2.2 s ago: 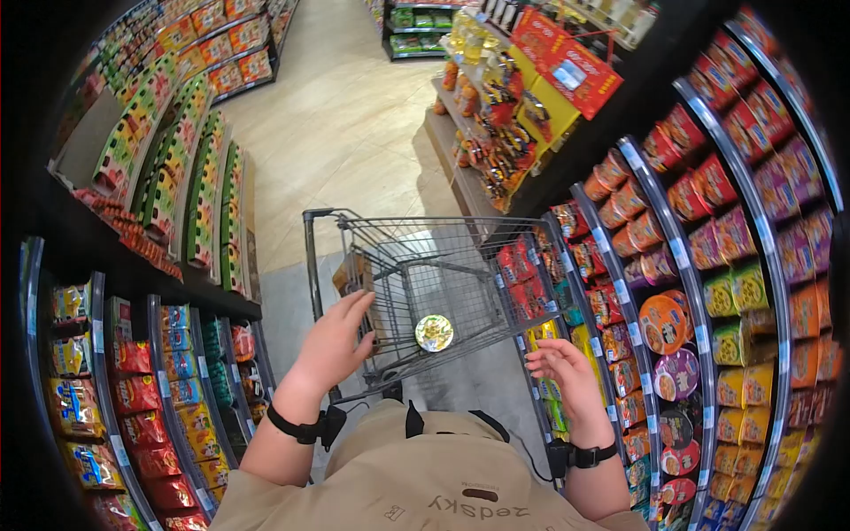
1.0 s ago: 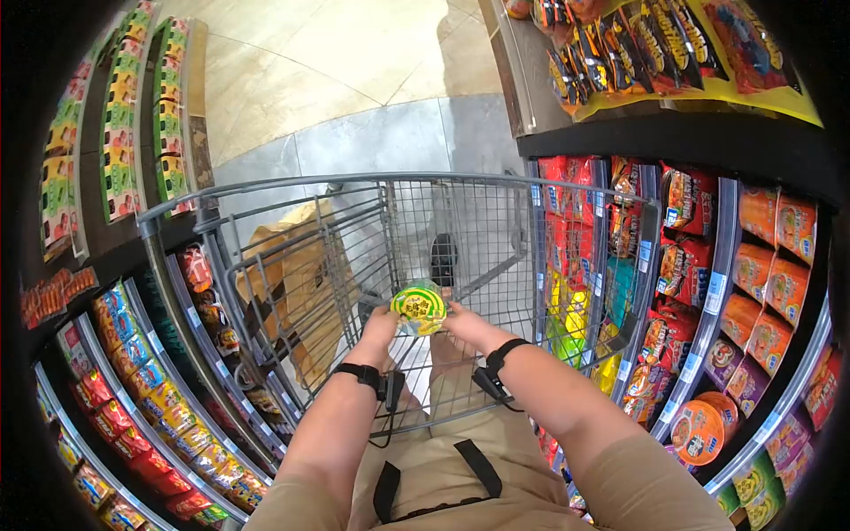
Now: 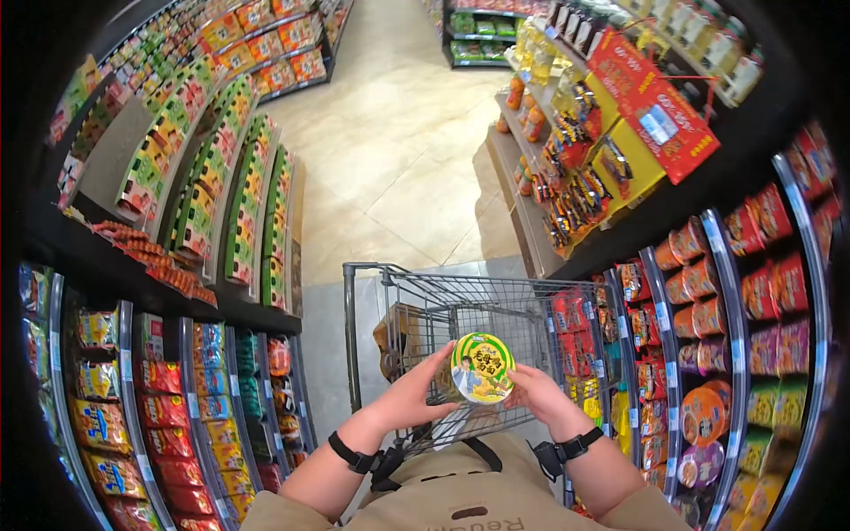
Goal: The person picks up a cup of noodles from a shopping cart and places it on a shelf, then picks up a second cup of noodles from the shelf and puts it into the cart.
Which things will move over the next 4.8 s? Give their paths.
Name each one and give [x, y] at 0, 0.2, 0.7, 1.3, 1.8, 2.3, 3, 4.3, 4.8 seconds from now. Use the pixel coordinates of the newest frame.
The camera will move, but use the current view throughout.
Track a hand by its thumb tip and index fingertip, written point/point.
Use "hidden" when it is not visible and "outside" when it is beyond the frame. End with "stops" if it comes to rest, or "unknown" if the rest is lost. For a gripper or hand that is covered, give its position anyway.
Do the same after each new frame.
green and yellow noodle cup: [481, 369] [464, 419] [495, 489] outside outside [740, 518] [777, 464] [779, 457] [779, 457]
green and yellow noodle cup: [762, 405] [762, 405] [762, 405] [762, 405] [762, 405] [762, 405] [762, 405] [776, 409] [776, 416]
left hand: [457, 408]/[451, 344] [443, 469]/[450, 381] [466, 514]/[501, 426] outside/[653, 489] outside/[715, 519] outside/[746, 503] [759, 475]/[784, 434] [777, 400]/[794, 382] [770, 424]/[787, 397]
right hand: [509, 371]/[496, 374] [513, 420]/[492, 431] outside/[512, 511] outside outside outside [752, 512]/[772, 486] [768, 456]/[784, 431] [762, 494]/[773, 475]

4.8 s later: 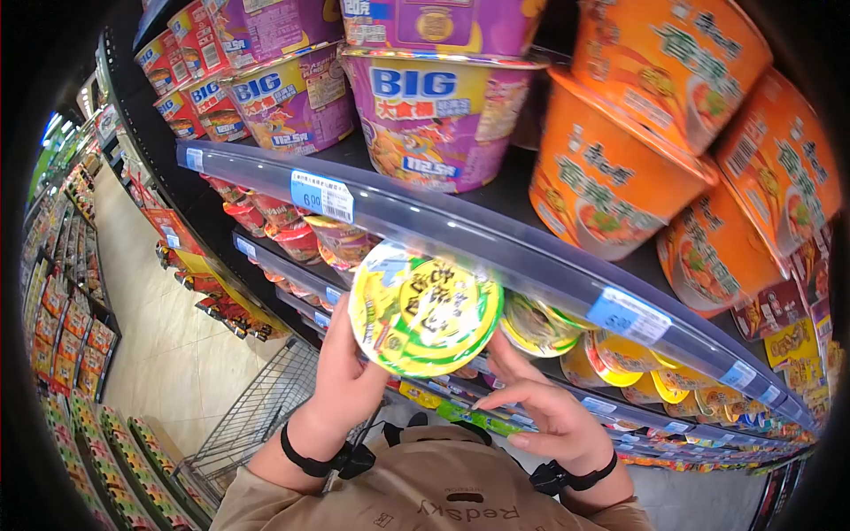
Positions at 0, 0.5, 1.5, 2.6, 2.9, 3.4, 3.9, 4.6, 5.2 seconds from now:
green and yellow noodle cup: [425, 308] [467, 471] outside [273, 492] [312, 485] [319, 479] stops
left hand: [391, 347]/[375, 287] [440, 509]/[421, 476] outside [260, 506]/[257, 501] [301, 498]/[302, 500] [313, 497]/[316, 497] [257, 489]/[258, 483] [268, 529]/[270, 519] [296, 498]/[299, 483]
right hand: [508, 441]/[482, 407] outside/[549, 476] outside [268, 489]/[271, 484] [302, 477]/[306, 478] [314, 473]/[321, 472] [302, 442]/[303, 442] [410, 510]/[406, 506] [488, 497]/[483, 479]

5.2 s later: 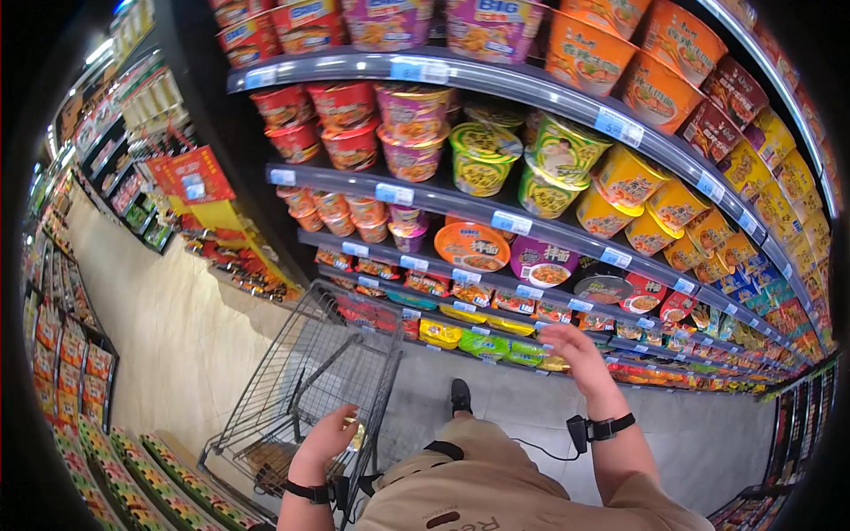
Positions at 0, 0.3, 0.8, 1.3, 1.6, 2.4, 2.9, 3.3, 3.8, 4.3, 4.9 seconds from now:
green and yellow noodle cup: [567, 147] [567, 147] [567, 147] [537, 186] [532, 186] [346, 363] [298, 485] [314, 474] [340, 444] [339, 443] [333, 436]
left hand: [355, 425]/[354, 409] [429, 319]/[436, 299] [526, 184]/[531, 135] [529, 190]/[536, 131] [516, 205]/[527, 147] [330, 441]/[295, 384] outside/[269, 510] [304, 507]/[289, 488] [335, 463]/[334, 461] [340, 455]/[341, 458] [311, 459]/[306, 454]
right hand: [556, 344]/[546, 330] [609, 264]/[602, 221] [610, 209]/[603, 167] [613, 217]/[600, 180] [620, 224]/[600, 192] [425, 354]/[384, 332] [324, 491]/[305, 468] [320, 467]/[313, 454] [328, 433]/[335, 433] [334, 431]/[337, 430] [339, 409]/[340, 412]

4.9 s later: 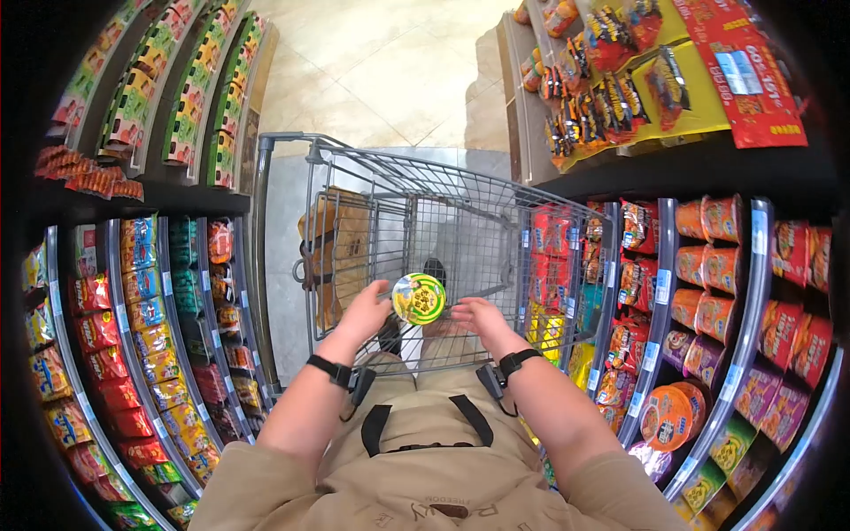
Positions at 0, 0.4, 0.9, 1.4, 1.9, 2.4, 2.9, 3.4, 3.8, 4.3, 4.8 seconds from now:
yellow tomato noodle cup: [708, 499] [708, 499] [708, 499] [708, 499] [708, 499] [708, 499] [672, 525] outside outside outside outside
left hand: [385, 301]/[384, 282] [337, 349]/[339, 325] [395, 409]/[405, 383] [513, 443]/[522, 416] [629, 500]/[640, 491] outside outside/[702, 529] outside outside outside outside
right hand: [469, 305]/[461, 300] [558, 363]/[552, 348] [576, 464]/[574, 455] [581, 502]/[584, 494] outside outside outside outside outside outside outside

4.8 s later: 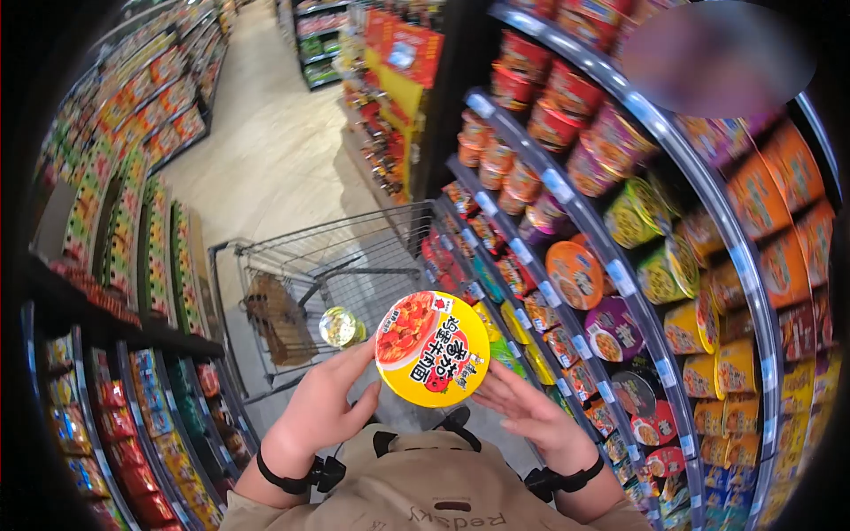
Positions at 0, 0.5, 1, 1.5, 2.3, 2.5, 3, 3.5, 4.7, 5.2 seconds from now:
yellow tomato noodle cup: [432, 349] [249, 348] [272, 342] [319, 321] stops
left hand: [375, 390]/[382, 335] [220, 378]/[216, 342] [248, 373]/[250, 347] [304, 325]/[310, 331] [310, 334]/[312, 337] [300, 331]/[302, 333] [257, 365]/[263, 357] [262, 361]/[268, 357] [578, 326]/[584, 316] [665, 342]/[685, 309]
right hand: [504, 425]/[487, 360] [280, 396]/[280, 349] [289, 355]/[289, 324] [331, 311]/[334, 307] [333, 306]/[333, 306] [335, 310]/[335, 307] [375, 326]/[371, 324] [464, 402]/[460, 398] [666, 400]/[674, 383] [684, 388]/[704, 360]

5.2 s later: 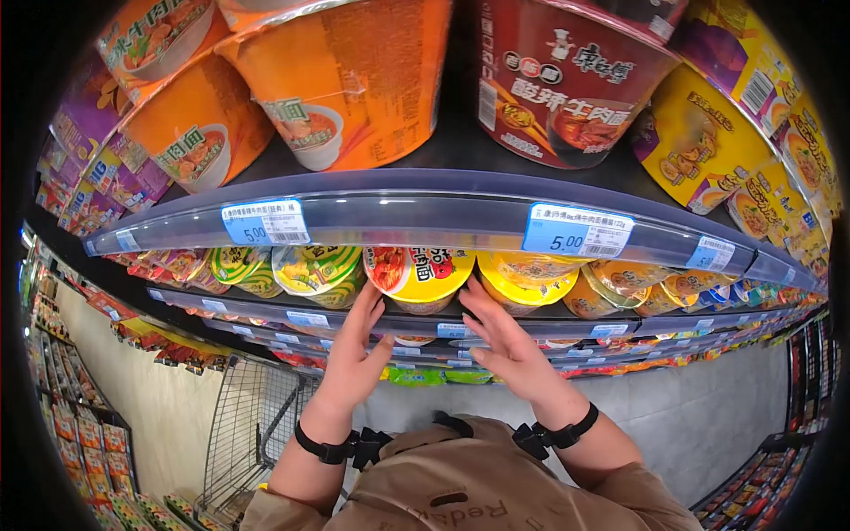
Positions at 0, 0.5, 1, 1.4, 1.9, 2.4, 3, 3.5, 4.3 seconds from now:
yellow tomato noodle cup: [418, 276] [401, 282] [419, 306] [423, 336] [354, 384] [262, 487] outside outside [256, 455]
left hand: [388, 340]/[372, 279] [382, 348]/[355, 281] [391, 373]/[369, 306] [387, 394]/[370, 338] [336, 441]/[324, 395] [287, 527]/[255, 497] outside outside [280, 463]/[285, 460]
right hand: [474, 357]/[464, 298] [472, 376]/[470, 374] [481, 387]/[485, 388] [508, 380]/[494, 366] [464, 413]/[424, 365] [328, 478]/[293, 446] outside/[248, 523] outside/[237, 513] [266, 441]/[271, 438]

